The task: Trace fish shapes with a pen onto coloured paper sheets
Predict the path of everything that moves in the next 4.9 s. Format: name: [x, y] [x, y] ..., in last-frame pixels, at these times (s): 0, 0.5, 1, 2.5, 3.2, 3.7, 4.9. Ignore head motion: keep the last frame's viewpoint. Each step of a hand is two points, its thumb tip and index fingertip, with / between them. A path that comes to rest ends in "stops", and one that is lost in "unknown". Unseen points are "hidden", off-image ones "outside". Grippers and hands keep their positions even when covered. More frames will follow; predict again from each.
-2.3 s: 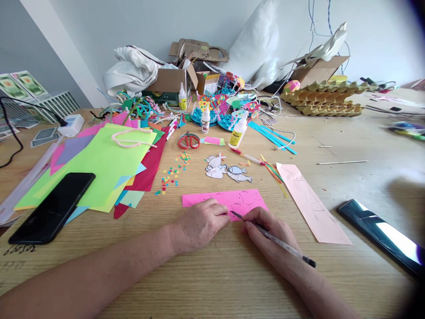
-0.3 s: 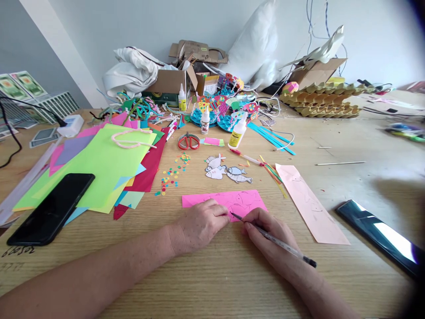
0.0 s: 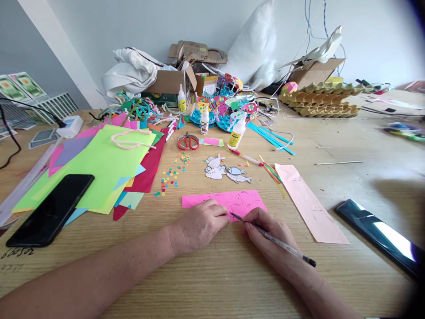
grey and black pen: [274, 239] [273, 239] [303, 250] [269, 204] [255, 183] [254, 184] [249, 183]
left hand: [225, 223]/[229, 224] [224, 224]/[228, 224] [219, 216]/[231, 219] [201, 204]/[202, 198] [200, 203]/[204, 197] [200, 203]/[204, 198] [206, 210]/[208, 200]
right hand: [247, 223]/[245, 228] [246, 223]/[244, 226] [269, 220]/[266, 222] [251, 194]/[238, 186] [253, 188]/[239, 179] [254, 191]/[248, 187] [249, 193]/[248, 194]

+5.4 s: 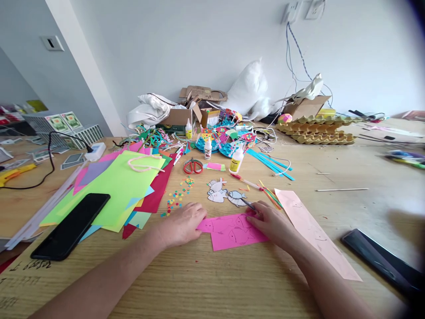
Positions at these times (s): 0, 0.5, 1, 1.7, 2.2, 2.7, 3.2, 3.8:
grey and black pen: [251, 206] [257, 201] [260, 216] [299, 229] [323, 236] [237, 216] [232, 217] [232, 218]
bright pink paper with fish outlines: [234, 230] [243, 241] [244, 241] [291, 236] [309, 235] [281, 223] stops
black smartphone: [73, 225] [73, 225] [73, 225] [73, 225] [73, 225] [73, 225] [68, 231] [59, 218]
left hand: [198, 228]/[203, 224] [204, 221]/[211, 228] [209, 199]/[219, 208] [206, 254]/[211, 265] [205, 254]/[212, 262] [184, 226]/[193, 226] [102, 205]/[106, 188] [122, 213]/[126, 198]
right hand: [248, 215]/[248, 216] [251, 207]/[246, 203] [249, 228]/[252, 234] unknown

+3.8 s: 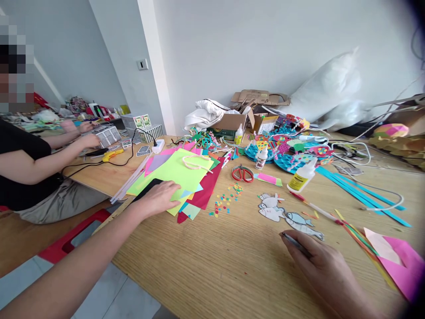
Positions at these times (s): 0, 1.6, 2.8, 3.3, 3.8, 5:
grey and black pen: [295, 244] [277, 248] [283, 248] [283, 250] [282, 250] [208, 177]
pale pink looped cord: [195, 163] hidden [230, 160] stops
right hand: [286, 240]/[280, 241] [279, 251]/[266, 247] [285, 250]/[270, 247] [278, 248]/[267, 249] [275, 247]/[267, 249] [199, 184]/[197, 175]

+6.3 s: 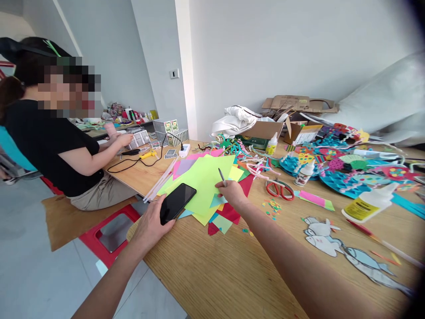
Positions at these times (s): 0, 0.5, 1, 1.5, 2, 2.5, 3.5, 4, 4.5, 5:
grey and black pen: [222, 178] [246, 167] [266, 164] [282, 165] [347, 144] outside hidden outside outside outside
black smartphone: [173, 204] [154, 220] [152, 224] [154, 220] [157, 216] stops
lime green paper sheet: [203, 184] [222, 175] [226, 178] [229, 182] [252, 167] [321, 267] [320, 213] [260, 239] [306, 273] [298, 263]
left hand: [170, 218]/[167, 196] [146, 237]/[140, 213] [143, 243]/[138, 219] [146, 236]/[140, 215] [156, 224]/[149, 202] [217, 170]/[248, 182] [280, 188]/[287, 187] unknown
right hand: [215, 187]/[216, 185] [238, 178]/[234, 173] [249, 174]/[245, 168] [258, 175]/[252, 168] [288, 156]/[282, 137] outside/[388, 253] unknown

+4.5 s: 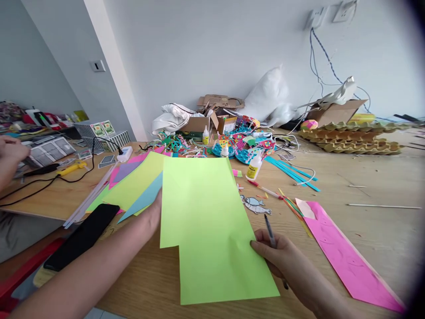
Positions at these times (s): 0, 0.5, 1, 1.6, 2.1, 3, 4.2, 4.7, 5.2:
grey and black pen: [273, 243] [271, 222] [267, 201] [308, 222] [280, 253] [224, 253] [207, 259] [207, 261] [259, 218]
lime green paper sheet: [209, 226] [211, 222] [213, 221] [215, 215] [220, 215] stops
long paper fish template: [257, 209] [257, 209] [257, 209] [277, 214] [251, 243] [207, 249] stops
left hand: [180, 172]/[190, 175] [190, 185]/[188, 175] [189, 185]/[188, 172] [192, 183]/[189, 172] [196, 182]/[190, 167] [191, 243]/[203, 249] [190, 229]/[202, 239] [194, 232]/[204, 244] [194, 233]/[203, 246]
right hand: [245, 240]/[256, 249] [259, 227]/[260, 232] [270, 212]/[268, 213] [281, 225]/[284, 219] [257, 259]/[256, 258] [212, 268]/[205, 259] [217, 267]/[204, 258] [219, 265]/[206, 258] [256, 226]/[247, 208]

